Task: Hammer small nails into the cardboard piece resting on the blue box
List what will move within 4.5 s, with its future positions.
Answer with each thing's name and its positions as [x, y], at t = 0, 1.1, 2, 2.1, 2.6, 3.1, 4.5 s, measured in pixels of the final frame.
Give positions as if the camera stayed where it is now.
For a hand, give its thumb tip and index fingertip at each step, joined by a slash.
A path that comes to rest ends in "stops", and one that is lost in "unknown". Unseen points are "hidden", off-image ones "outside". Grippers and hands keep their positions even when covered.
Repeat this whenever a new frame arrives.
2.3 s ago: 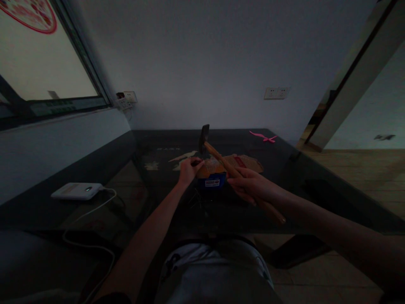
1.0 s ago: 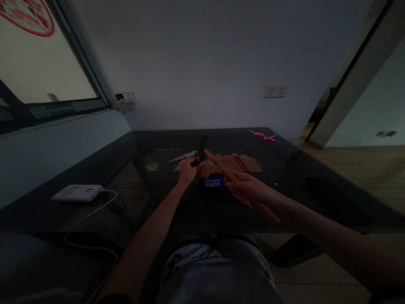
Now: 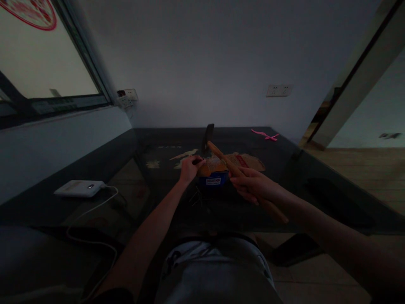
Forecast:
hammer with wooden handle: [236, 171] [263, 183] [280, 196] [279, 196] [275, 195] [273, 195] [242, 165]
small metal nail: hidden hidden hidden [185, 192] [205, 152] [207, 160] [207, 161]
left hand: [204, 162]/[203, 161] [204, 162]/[202, 155] [183, 193]/[184, 194] [182, 193]/[183, 194] [204, 153]/[204, 151] [207, 159]/[207, 158] [207, 160]/[207, 159]
right hand: [229, 182]/[230, 179] [265, 206]/[261, 203] [278, 231]/[272, 223] [278, 230]/[273, 223] [274, 228]/[269, 221] [271, 225]/[270, 218] [236, 175]/[236, 170]

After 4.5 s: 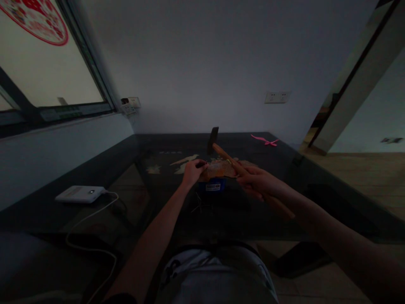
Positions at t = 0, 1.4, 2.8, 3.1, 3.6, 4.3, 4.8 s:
hammer with wooden handle: [241, 171] [239, 172] [237, 180] [237, 177] [235, 184] [238, 177] [238, 178]
right hand: [235, 180]/[235, 175] [234, 187]/[233, 181] [234, 190]/[233, 184] [233, 191]/[232, 185] [231, 193]/[231, 188] [233, 190]/[232, 184] [233, 189]/[232, 183]

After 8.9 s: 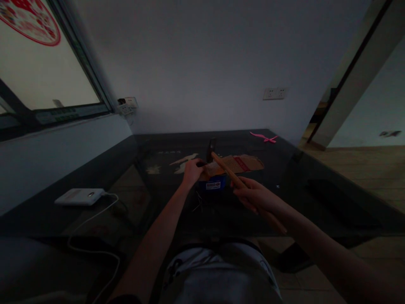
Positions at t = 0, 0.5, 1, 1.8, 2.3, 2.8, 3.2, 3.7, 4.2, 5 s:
hammer with wooden handle: [239, 182] [238, 180] [242, 177] [246, 184] [269, 192] [276, 192] [266, 189] [260, 192] [251, 181] [240, 170]
small metal nail: hidden hidden hidden hidden hidden [192, 195] [208, 156] [209, 161] stops
left hand: [207, 165]/[207, 163] [207, 165]/[206, 164] [207, 165]/[207, 162] [197, 160]/[199, 157] [196, 205]/[196, 204] [190, 197]/[194, 195] [207, 154]/[207, 154] [209, 161]/[209, 160] [208, 162]/[209, 161] [209, 164]/[209, 163]
right hand: [233, 192]/[232, 186] [232, 193]/[232, 188] [238, 193]/[237, 187] [243, 199]/[241, 193] [272, 221]/[268, 210] [278, 221]/[272, 212] [268, 217]/[264, 208] [260, 217]/[257, 208] [247, 199]/[245, 192] [235, 183]/[234, 178]

